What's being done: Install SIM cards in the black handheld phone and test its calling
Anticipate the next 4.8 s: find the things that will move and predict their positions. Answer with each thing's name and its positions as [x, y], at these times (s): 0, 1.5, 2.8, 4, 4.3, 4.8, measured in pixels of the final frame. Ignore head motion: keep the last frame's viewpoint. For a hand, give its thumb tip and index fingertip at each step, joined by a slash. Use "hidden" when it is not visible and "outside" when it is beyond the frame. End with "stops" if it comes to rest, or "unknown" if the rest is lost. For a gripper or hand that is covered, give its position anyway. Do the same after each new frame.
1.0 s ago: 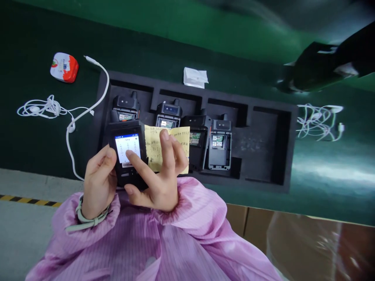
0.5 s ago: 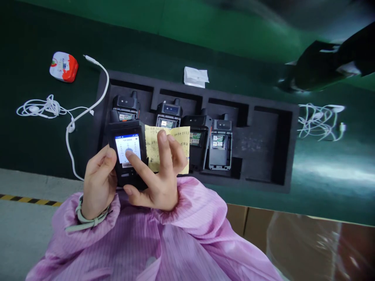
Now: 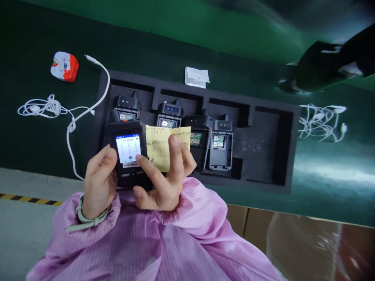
black handheld phone with lit screen: [129, 152] [127, 151] [117, 149] [112, 147] stops
yellow handwritten note: [166, 149] [165, 149] [170, 142] stops
left hand: [118, 148]/[121, 164] [116, 148]/[117, 165] [108, 145]/[107, 162] [92, 142]/[114, 128] [91, 141]/[113, 128] [96, 141]/[112, 127]
right hand: [126, 184]/[135, 157] [180, 152]/[191, 119] [201, 138]/[203, 150] [205, 139]/[212, 127] [205, 140]/[215, 128] [206, 142]/[211, 132]

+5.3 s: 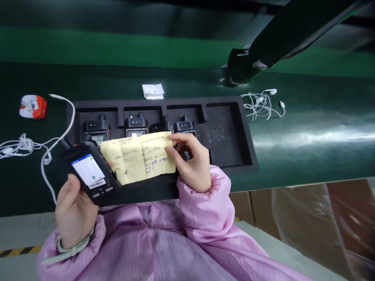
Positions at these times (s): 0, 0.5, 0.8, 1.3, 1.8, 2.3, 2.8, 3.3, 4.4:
left hand: [69, 170]/[85, 153] [73, 168]/[88, 162] [76, 169]/[87, 171] [79, 171]/[88, 175] [79, 174]/[89, 181] [82, 175]/[89, 185] [84, 172]/[90, 182] [85, 167]/[92, 170] [72, 172]/[93, 159]
right hand: [168, 146]/[166, 140] [168, 147]/[165, 141] [168, 147]/[164, 142] [168, 147]/[164, 143] [167, 148]/[164, 144] [170, 150]/[166, 145] [136, 169]/[131, 161] [139, 172]/[134, 169] [141, 177]/[140, 175]

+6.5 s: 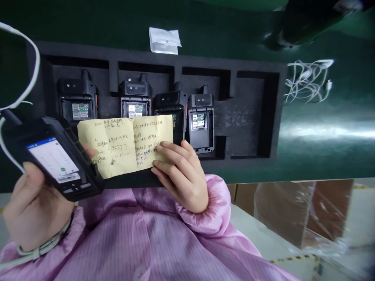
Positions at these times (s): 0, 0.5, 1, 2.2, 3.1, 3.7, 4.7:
black handheld phone with lit screen: [54, 160] [55, 159] [55, 159] [63, 166] [61, 167] [64, 165] [67, 165]
yellow handwritten note: [128, 145] [128, 145] [128, 145] [123, 155] [119, 156] [120, 153] [119, 151]
left hand: [29, 150]/[68, 144] [28, 151]/[65, 142] [28, 151]/[64, 144] [37, 169]/[52, 187] [39, 173]/[58, 186] [42, 169]/[67, 169] [44, 169]/[64, 183]
right hand: [153, 168]/[155, 165] [153, 167]/[164, 152] [155, 168]/[173, 147] [154, 184]/[156, 173] [114, 179]/[100, 146] [69, 223]/[67, 179] [85, 220]/[82, 173]

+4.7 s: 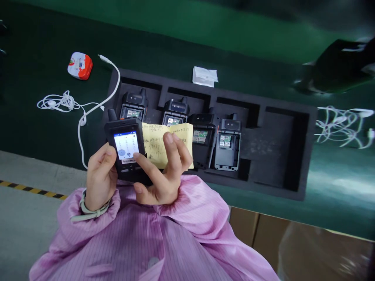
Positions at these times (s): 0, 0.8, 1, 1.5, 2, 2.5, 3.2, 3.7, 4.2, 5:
right hand: [138, 187]/[135, 155] [176, 175]/[187, 158] [175, 174]/[189, 156] [144, 179]/[142, 152] [128, 186]/[128, 152] [127, 192]/[127, 155] [133, 193]/[131, 157] [138, 192]/[134, 157] [141, 183]/[137, 155] [121, 190]/[122, 155]

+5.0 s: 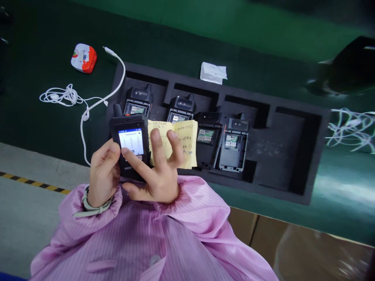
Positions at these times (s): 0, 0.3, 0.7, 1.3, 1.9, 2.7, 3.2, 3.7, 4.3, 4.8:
left hand: [121, 141]/[123, 161] [121, 141]/[127, 155] [121, 141]/[126, 158] [121, 141]/[123, 160] [120, 141]/[124, 158] [120, 140]/[127, 154] [121, 141]/[126, 153] [122, 141]/[124, 156] [123, 142]/[126, 153] [123, 143]/[124, 155]
right hand: [124, 187]/[126, 152] [137, 189]/[135, 155] [137, 175]/[138, 138] [139, 177]/[143, 140] [135, 184]/[135, 155] [138, 182]/[136, 152] [139, 191]/[136, 154] [134, 172]/[139, 134] [131, 167]/[138, 135] [129, 166]/[137, 134]

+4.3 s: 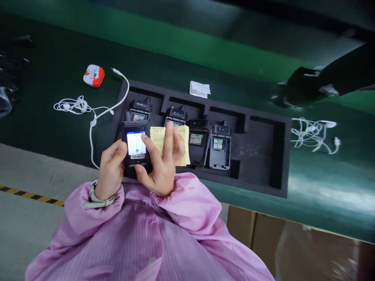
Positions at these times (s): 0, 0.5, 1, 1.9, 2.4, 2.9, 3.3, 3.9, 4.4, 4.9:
left hand: [131, 141]/[132, 152] [131, 142]/[130, 154] [131, 142]/[130, 157] [131, 141]/[127, 158] [131, 141]/[128, 157] [130, 141]/[127, 158] [131, 140]/[129, 157] [131, 140]/[129, 156] [131, 141]/[128, 159] [131, 141]/[131, 155]
right hand: [136, 163]/[142, 137] [134, 163]/[141, 136] [142, 170]/[146, 137] [134, 181]/[133, 151] [143, 174]/[141, 145] [132, 179]/[135, 149] [145, 178]/[143, 151] [144, 180]/[142, 151] [149, 176]/[145, 154] [151, 171]/[145, 157]

